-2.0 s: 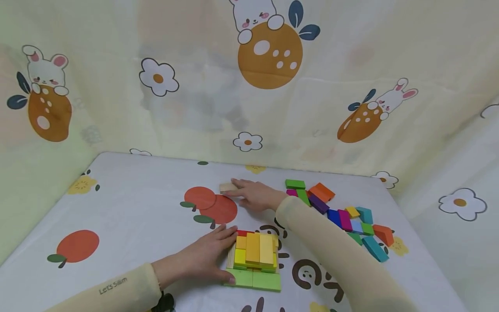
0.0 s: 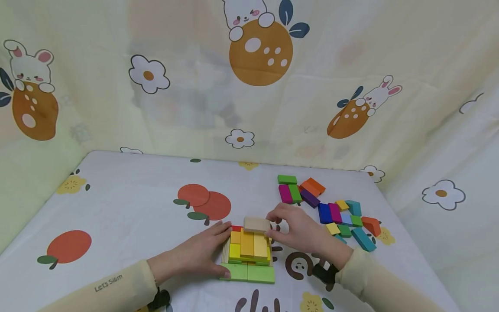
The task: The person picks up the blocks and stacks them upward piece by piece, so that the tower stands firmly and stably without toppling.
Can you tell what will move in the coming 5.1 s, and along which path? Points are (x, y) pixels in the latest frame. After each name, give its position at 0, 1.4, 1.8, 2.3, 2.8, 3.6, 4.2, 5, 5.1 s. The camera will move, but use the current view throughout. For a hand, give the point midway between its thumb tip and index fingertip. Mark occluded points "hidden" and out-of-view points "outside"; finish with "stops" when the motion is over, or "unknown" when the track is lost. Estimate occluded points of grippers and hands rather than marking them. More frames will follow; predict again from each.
magenta block: (285, 194) (285, 194) (285, 194) (284, 195) (285, 212) (293, 234) (294, 225) (256, 243) (256, 243)
right hand: (274, 226) (270, 233) (283, 212) (291, 197) (289, 214) (307, 236) (308, 229) (275, 244) (275, 244)

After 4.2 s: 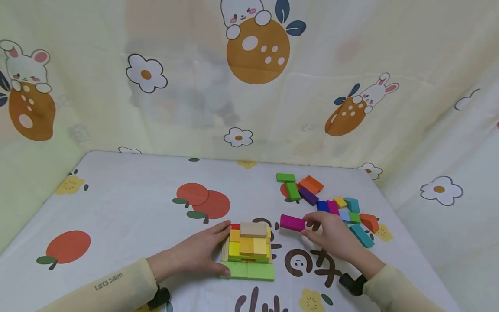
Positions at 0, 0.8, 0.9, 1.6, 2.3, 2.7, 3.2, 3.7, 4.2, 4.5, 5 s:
magenta block: (292, 223) (255, 241) stops
green block: (292, 191) (292, 191) (292, 191) (292, 191) (292, 191) (292, 191) (292, 190) (291, 207) (289, 220) stops
right hand: (307, 227) (274, 241) (274, 241) (273, 241) (267, 232) (268, 229) (295, 199) (294, 211) (295, 218) stops

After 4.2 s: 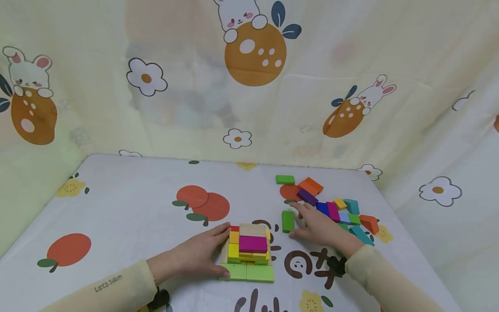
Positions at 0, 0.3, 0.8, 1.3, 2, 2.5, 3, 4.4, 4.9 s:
green block: (288, 221) (288, 221) (288, 220) (288, 222) (291, 225) (281, 213) (255, 225) stops
right hand: (294, 219) (295, 220) (295, 221) (295, 222) (304, 225) (296, 218) (272, 226) (279, 206) (287, 182)

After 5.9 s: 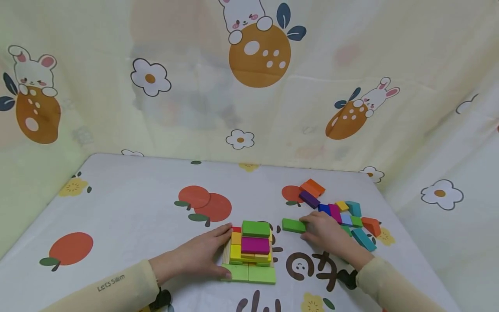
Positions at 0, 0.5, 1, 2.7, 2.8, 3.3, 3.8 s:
green block: (294, 225) (295, 226) (296, 212) (256, 241) stops
right hand: (306, 226) (308, 228) (310, 215) (273, 235) (271, 232) (269, 233) (270, 229)

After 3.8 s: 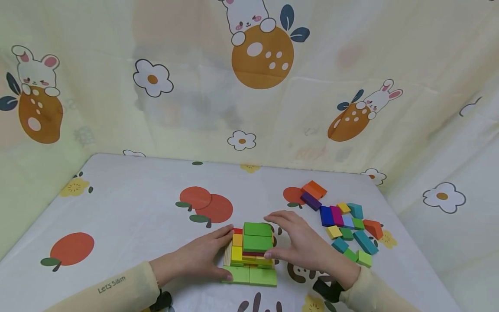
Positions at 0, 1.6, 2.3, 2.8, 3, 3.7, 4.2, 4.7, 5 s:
dark purple block: (311, 201) (293, 219) (292, 214) (263, 220) (260, 224) stops
right hand: (271, 231) (306, 219) (305, 217) (282, 220) (279, 225) (277, 226) (277, 227) (290, 206) (310, 188)

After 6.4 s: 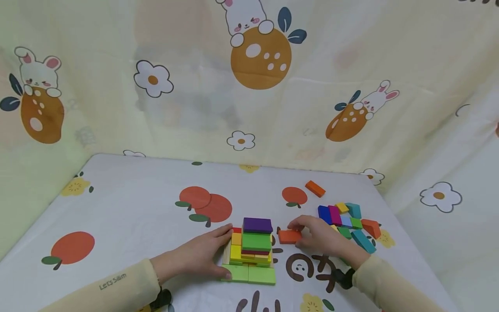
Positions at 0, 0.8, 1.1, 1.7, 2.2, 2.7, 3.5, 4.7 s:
orange block: (290, 236) (292, 235) (292, 222) (259, 236) stops
right hand: (298, 233) (305, 236) (307, 224) (278, 235) (277, 236) (278, 236) (276, 239) (316, 194)

